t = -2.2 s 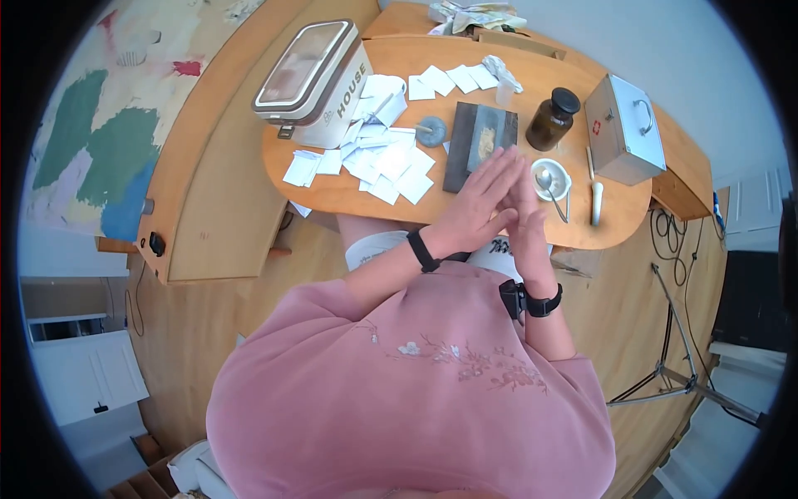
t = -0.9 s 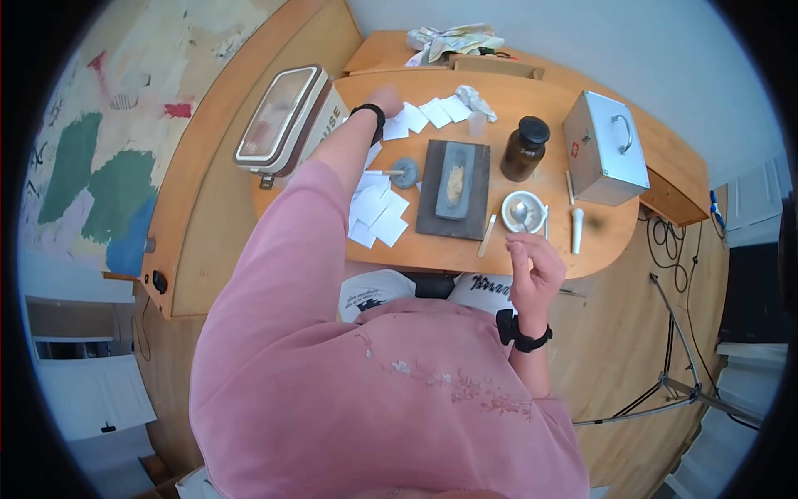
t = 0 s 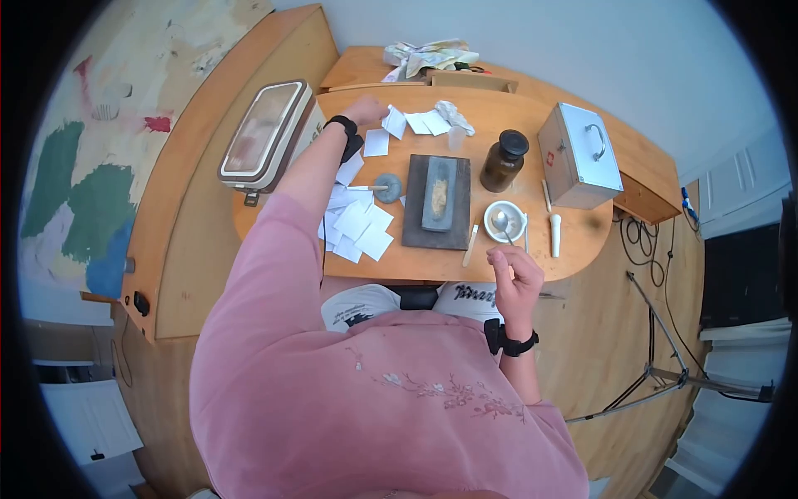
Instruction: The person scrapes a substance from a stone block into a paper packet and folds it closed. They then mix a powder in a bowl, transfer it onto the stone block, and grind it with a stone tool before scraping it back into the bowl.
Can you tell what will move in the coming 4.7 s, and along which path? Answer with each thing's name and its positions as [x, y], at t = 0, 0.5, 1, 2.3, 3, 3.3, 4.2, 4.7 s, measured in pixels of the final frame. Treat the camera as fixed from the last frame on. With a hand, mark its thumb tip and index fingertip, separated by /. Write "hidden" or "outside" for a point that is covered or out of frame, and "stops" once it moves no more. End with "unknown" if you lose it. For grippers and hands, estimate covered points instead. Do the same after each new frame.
white paper packet: [394, 121] [443, 222] [441, 241] [409, 235] [410, 235] [411, 237] [406, 234] [404, 232]
thin metal spatula: [526, 233] [526, 233] [526, 233] [526, 233] [531, 228] [535, 237] [541, 249] [453, 229]
left hand: [382, 117]/[378, 117] [427, 207]/[422, 206] [426, 228]/[421, 220] [415, 255]/[408, 208] stops
right hand: [492, 253]/[492, 258] [444, 233]/[459, 194] [438, 250]/[448, 221] [529, 253]/[533, 256] [536, 250]/[537, 255] [545, 252]/[546, 249] [548, 246]/[548, 248] [463, 248]/[465, 239]

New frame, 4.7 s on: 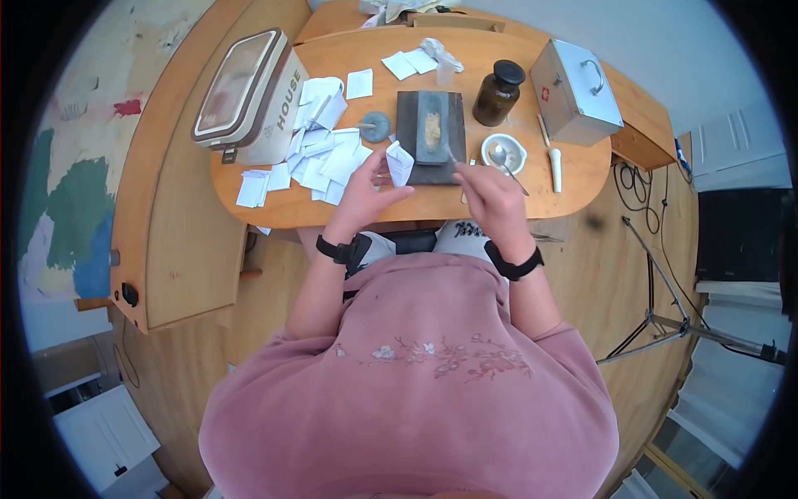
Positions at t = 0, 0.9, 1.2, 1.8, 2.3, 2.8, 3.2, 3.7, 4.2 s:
white paper packet: [399, 163] [398, 148] [406, 142] [404, 136] [403, 157] [385, 149] [388, 147] [405, 141] [412, 148]
thin metal spatula: [453, 157] [427, 136] [431, 138] [417, 144] [401, 150] [423, 155] [427, 133] [429, 141] [411, 159]
left hand: [411, 192]/[397, 146] [408, 176]/[395, 133] [412, 169]/[405, 126] [409, 162]/[412, 119] [409, 183]/[412, 139] [402, 172]/[386, 142] [402, 172]/[384, 139] [412, 169]/[405, 125] [417, 173]/[416, 130]
right hand: [465, 177]/[467, 167] [443, 169]/[435, 154] [448, 172]/[440, 155] [442, 182]/[430, 167] [424, 158]/[423, 154] [439, 178]/[439, 170] [433, 156]/[431, 146] [443, 171]/[435, 156] [434, 181]/[432, 168]

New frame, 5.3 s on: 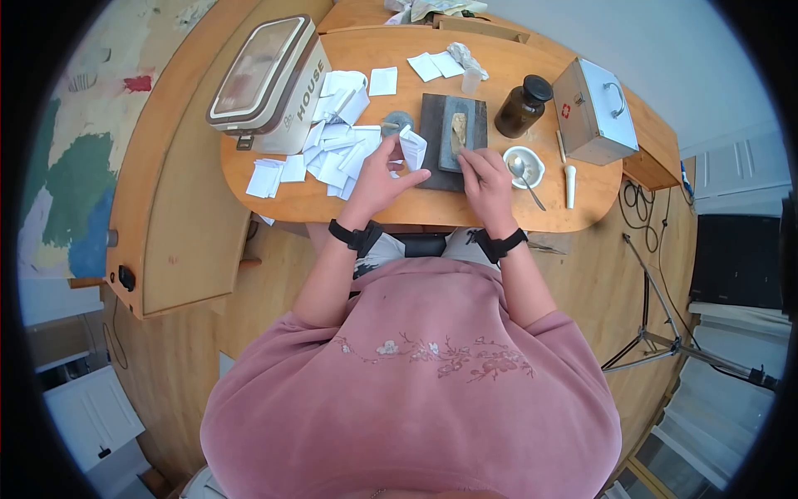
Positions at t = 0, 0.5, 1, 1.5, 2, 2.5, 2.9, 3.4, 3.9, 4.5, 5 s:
white paper packet: [413, 147] [428, 148] [438, 154] [417, 143] [420, 151] [436, 141] [438, 144] [399, 131] [377, 137] [407, 150] [439, 189]
thin metal spatula: [460, 143] [465, 144] [450, 168] [470, 157] [461, 137] [459, 157] [456, 150] [494, 145] [486, 161] [479, 159] [480, 153]
left hand: [427, 174]/[409, 137] [432, 174]/[428, 131] [439, 180]/[445, 136] [435, 172]/[423, 137] [428, 177]/[415, 137] [439, 166]/[439, 124] [442, 170]/[441, 125] [419, 159]/[405, 123] [394, 153]/[385, 128] [414, 156]/[422, 145] [440, 175]/[451, 180]
right hand: [462, 161]/[463, 152] [473, 173]/[467, 158] [466, 184]/[465, 172] [481, 177]/[482, 168] [466, 163]/[461, 151] [470, 183]/[468, 170] [476, 163]/[475, 154] [501, 168]/[504, 159] [485, 187]/[486, 177] [477, 190]/[483, 177] [452, 178]/[452, 168]

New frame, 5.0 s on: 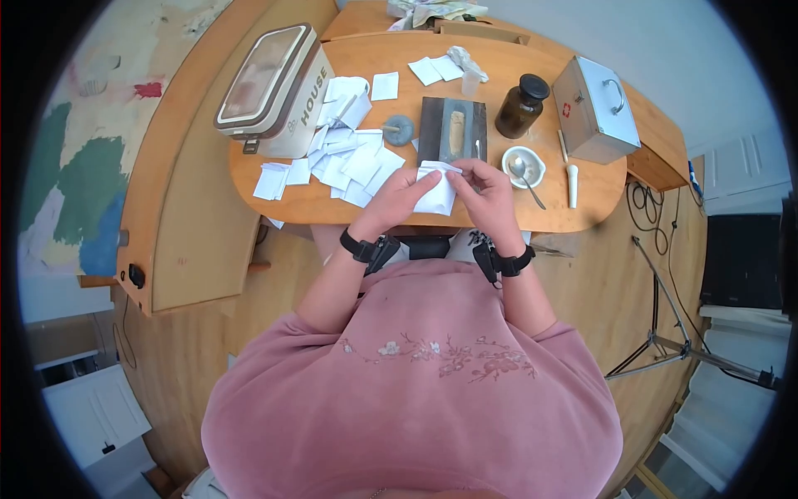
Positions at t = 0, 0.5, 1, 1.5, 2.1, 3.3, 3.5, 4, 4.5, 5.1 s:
white paper packet: [436, 188] [433, 195] [432, 202] [386, 164] [358, 107] hidden hidden [352, 110] stops
white paper packet: [385, 86] [385, 86] [385, 86] [385, 86] [385, 86] [416, 63] [444, 119] [430, 191] [439, 179] [424, 173]
left hand: [437, 175]/[449, 179] [428, 177]/[433, 175] [426, 187]/[427, 184] [375, 160]/[376, 161] [349, 112]/[348, 100] [410, 51]/[406, 47] [434, 103]/[432, 98] [423, 189]/[428, 169] [432, 203]/[436, 157] [432, 209]/[426, 159]
right hand: [448, 178]/[449, 168] [447, 184]/[446, 179] [438, 188]/[437, 178] [450, 179]/[449, 171] [460, 182]/[457, 175] [467, 181]/[469, 168] [456, 171]/[476, 134] [424, 214]/[432, 176] [430, 204]/[439, 171] [481, 187]/[492, 181]

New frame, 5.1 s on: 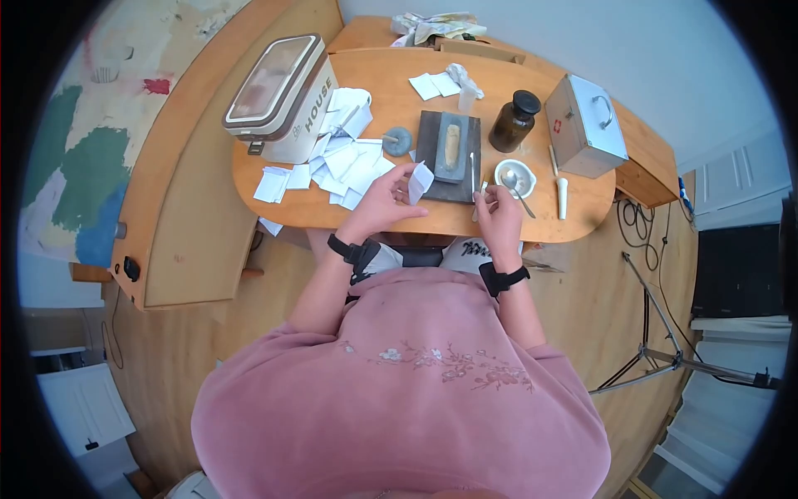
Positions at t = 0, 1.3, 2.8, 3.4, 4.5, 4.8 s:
white paper packet: [420, 182] [412, 180] [429, 165] [426, 163] [412, 186] [419, 189]
thin metal spatula: [473, 172] [471, 123] [466, 126] [461, 114] [453, 136] [454, 145]
left hand: [427, 215]/[423, 167] [418, 205]/[411, 164] [434, 189]/[428, 150] [434, 192]/[427, 151] [419, 213]/[410, 176] [425, 215]/[416, 176]
right hand: [474, 196]/[485, 191] [491, 123]/[492, 123] [478, 106]/[475, 117] [467, 109]/[464, 108] [466, 143]/[462, 135] [466, 150]/[462, 143]

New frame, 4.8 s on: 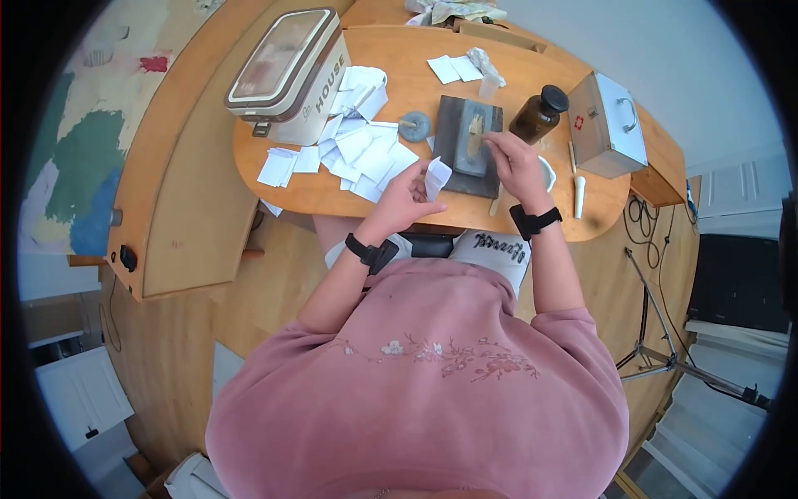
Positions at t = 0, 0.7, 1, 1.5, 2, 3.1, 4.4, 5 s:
white paper packet: [436, 178] [438, 180] [437, 181] [437, 183] [436, 183] [451, 151] [426, 173] [435, 158]
thin metal spatula: [479, 137] [481, 121] [481, 121] [484, 153] [476, 169] [488, 163] [473, 166] [481, 137]
left hand: [444, 209]/[435, 166] [447, 211]/[438, 166] [447, 213]/[437, 168] [446, 216]/[438, 172] [446, 214]/[436, 169] [458, 182]/[454, 142] [439, 203]/[423, 165] [445, 189]/[430, 146]
right hand: [492, 143]/[488, 136] [491, 125]/[486, 118] [492, 127]/[488, 121] [493, 164]/[496, 160] [480, 183]/[491, 183] [493, 189]/[497, 177] [474, 180]/[479, 177] [483, 157]/[486, 151]

